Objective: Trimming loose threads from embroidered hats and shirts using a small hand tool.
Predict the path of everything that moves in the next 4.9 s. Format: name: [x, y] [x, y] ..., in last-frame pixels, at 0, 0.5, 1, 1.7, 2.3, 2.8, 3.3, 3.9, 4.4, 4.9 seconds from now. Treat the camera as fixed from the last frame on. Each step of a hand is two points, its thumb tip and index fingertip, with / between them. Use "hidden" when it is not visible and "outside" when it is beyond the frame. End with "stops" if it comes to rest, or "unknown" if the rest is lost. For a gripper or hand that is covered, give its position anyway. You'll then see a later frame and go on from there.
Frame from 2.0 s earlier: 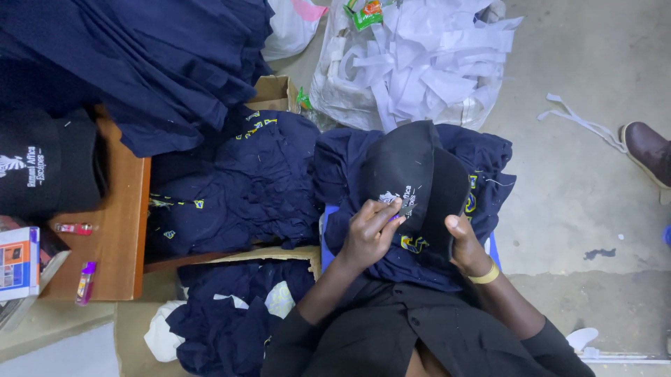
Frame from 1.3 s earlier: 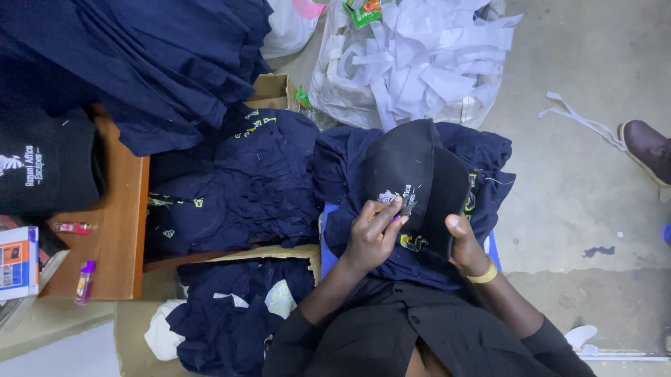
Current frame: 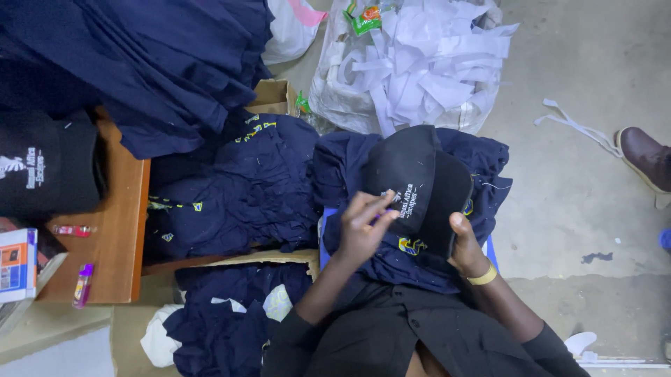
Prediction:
black cap with white logo: [417, 186] [416, 184] [415, 184] [414, 186] [417, 188] [397, 191] [366, 194] [200, 214] [6, 147] [60, 150]
purple thread snips: [384, 212] [393, 213] [387, 212] [386, 201] [393, 204] hidden hidden [190, 253] hidden hidden
left hand: [396, 211]/[391, 194] [393, 219]/[395, 209] [391, 216]/[394, 206] [385, 206]/[392, 206] [390, 208]/[393, 205] [398, 282]/[417, 277] [330, 192]/[340, 172] [178, 241]/[201, 221] outside [28, 177]/outside
right hand: [451, 213]/[437, 185] [451, 213]/[428, 186] [453, 209]/[429, 182] [449, 208]/[438, 178] [449, 211]/[436, 183] [430, 261]/[424, 201] [368, 288]/[369, 220] [415, 211]/[398, 195] [434, 195]/[422, 189] [438, 193]/[428, 187]

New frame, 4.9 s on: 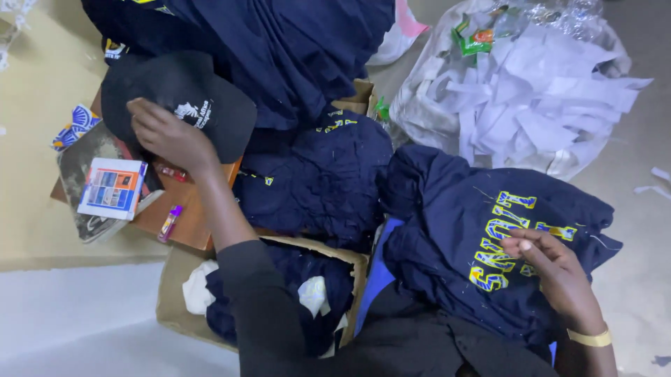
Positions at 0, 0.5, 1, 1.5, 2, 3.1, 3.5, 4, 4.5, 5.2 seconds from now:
black cap with white logo: [192, 105] [148, 96] [199, 107] [223, 117] stops
purple thread snips: hidden hidden hidden [470, 261] [468, 286] [494, 316] [497, 338] [502, 331] [486, 272] [489, 268]
navy shirt with ISK LIONS lettering: [493, 239] [493, 239] [493, 239] [491, 243] [496, 243] [511, 241] [511, 237] [493, 234] [514, 239] [512, 237]
left hand: [155, 120]/[138, 100] [133, 128]/[97, 91] [161, 137]/[143, 129] [495, 275]/[499, 246] [483, 296]/[491, 272] [514, 337]/[532, 304] [514, 347]/[533, 332] [520, 344]/[528, 347] [491, 281]/[500, 254] [496, 276]/[502, 269]
right hand: [523, 245]/[511, 234] [520, 250]/[510, 239] [593, 278]/[583, 266] [509, 267]/[505, 256] [514, 276]/[500, 273] [524, 284]/[526, 265] [543, 270]/[536, 250] [504, 271]/[504, 253] [521, 284]/[530, 258] [518, 290]/[530, 266]

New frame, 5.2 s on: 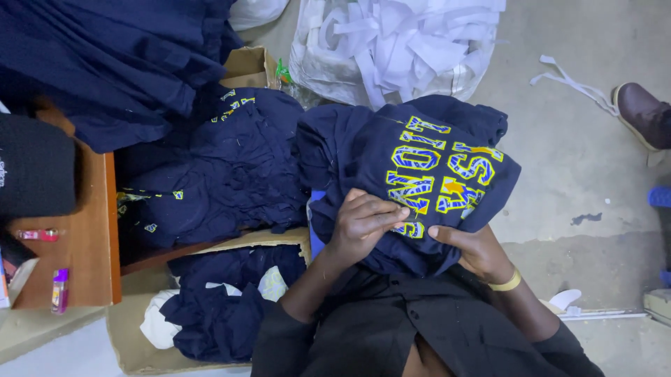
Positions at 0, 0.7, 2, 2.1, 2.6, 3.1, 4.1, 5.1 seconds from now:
purple thread snips: [396, 217] [385, 211] [403, 234] [404, 235] [382, 217] [416, 230] [382, 238] [391, 236]
left hand: [405, 222]/[407, 214] [403, 216]/[407, 209] [410, 236]/[401, 220] [411, 237]/[404, 220] [392, 216]/[387, 200] [425, 233]/[419, 216] [399, 235]/[391, 216] [402, 234]/[394, 220]
right hand: [428, 227]/[433, 200] [430, 231]/[439, 205] [488, 197]/[449, 184] [490, 200]/[452, 185] [450, 208]/[430, 192] [431, 198]/[411, 203] [449, 187]/[414, 198] [449, 204]/[416, 209]

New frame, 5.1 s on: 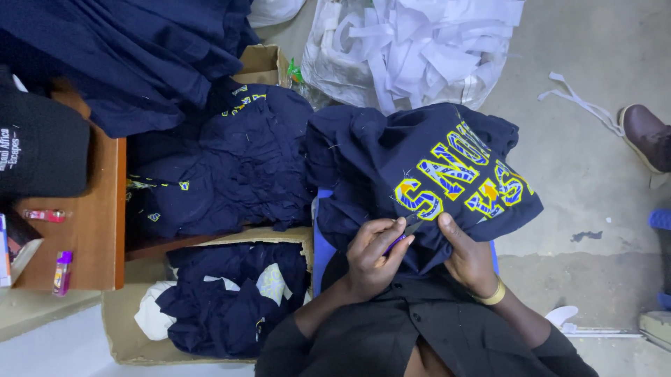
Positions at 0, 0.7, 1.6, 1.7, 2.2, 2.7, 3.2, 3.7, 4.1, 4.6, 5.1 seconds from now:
left hand: [411, 237]/[405, 222] [412, 236]/[405, 220] [403, 230]/[404, 226] [404, 229]/[405, 226] [411, 243]/[408, 232] [404, 243]/[406, 234] [402, 239]/[404, 232] [399, 236]/[405, 236] [401, 237]/[406, 236] [400, 236]/[404, 235] [398, 236]/[396, 224]
right hand: [459, 210]/[426, 213] [458, 213]/[427, 215] [457, 219]/[427, 216] [458, 219]/[429, 215] [458, 220]/[430, 213] [460, 221]/[433, 214] [460, 225]/[435, 215] [461, 227]/[437, 214] [460, 230]/[438, 216] [460, 232]/[439, 217] [451, 229]/[431, 212]

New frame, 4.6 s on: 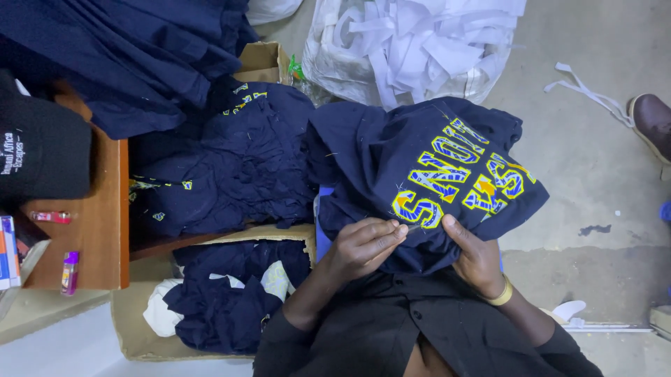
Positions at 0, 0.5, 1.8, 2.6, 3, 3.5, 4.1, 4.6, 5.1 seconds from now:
purple thread snips: [407, 231] [394, 234] [394, 215] [383, 222] [400, 229] [396, 226] stops
left hand: [403, 234]/[407, 234] [400, 235]/[398, 222] [385, 204]/[400, 203] [390, 228]/[387, 216] [399, 235]/[399, 227] [398, 228]/[397, 221] [397, 226]/[398, 220] [392, 216]/[394, 215] [393, 224]/[398, 222]
right hand: [463, 229]/[442, 214] [454, 226]/[434, 210] [452, 234]/[438, 206] [461, 245]/[438, 202] [463, 243]/[444, 205] [461, 244]/[448, 207] [460, 247]/[447, 212] [460, 248]/[447, 207] [462, 241]/[443, 206]

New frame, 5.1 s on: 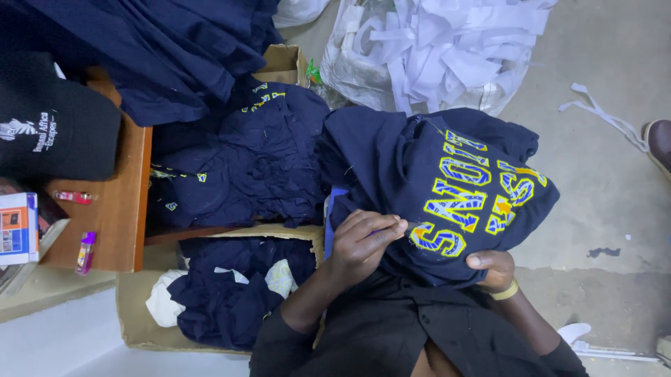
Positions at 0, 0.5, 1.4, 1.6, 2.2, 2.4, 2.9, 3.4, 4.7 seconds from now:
purple thread snips: [405, 227] [397, 219] [390, 223] [394, 231] [394, 229] [396, 227] [391, 227] [400, 230] [410, 227]
left hand: [403, 230]/[408, 228] [398, 223]/[397, 213] [393, 226]/[399, 221] [401, 235]/[402, 227] [400, 228]/[402, 226] [403, 227]/[406, 226] [397, 227]/[396, 219] [406, 236]/[401, 226] [415, 235]/[412, 226]
right hand: [470, 252]/[454, 215] [498, 213]/[460, 210] [493, 207]/[456, 206] [495, 207]/[456, 206] [494, 210]/[458, 207] [493, 211]/[458, 208] [491, 227]/[455, 219] [495, 227]/[463, 214] [478, 242]/[452, 221]

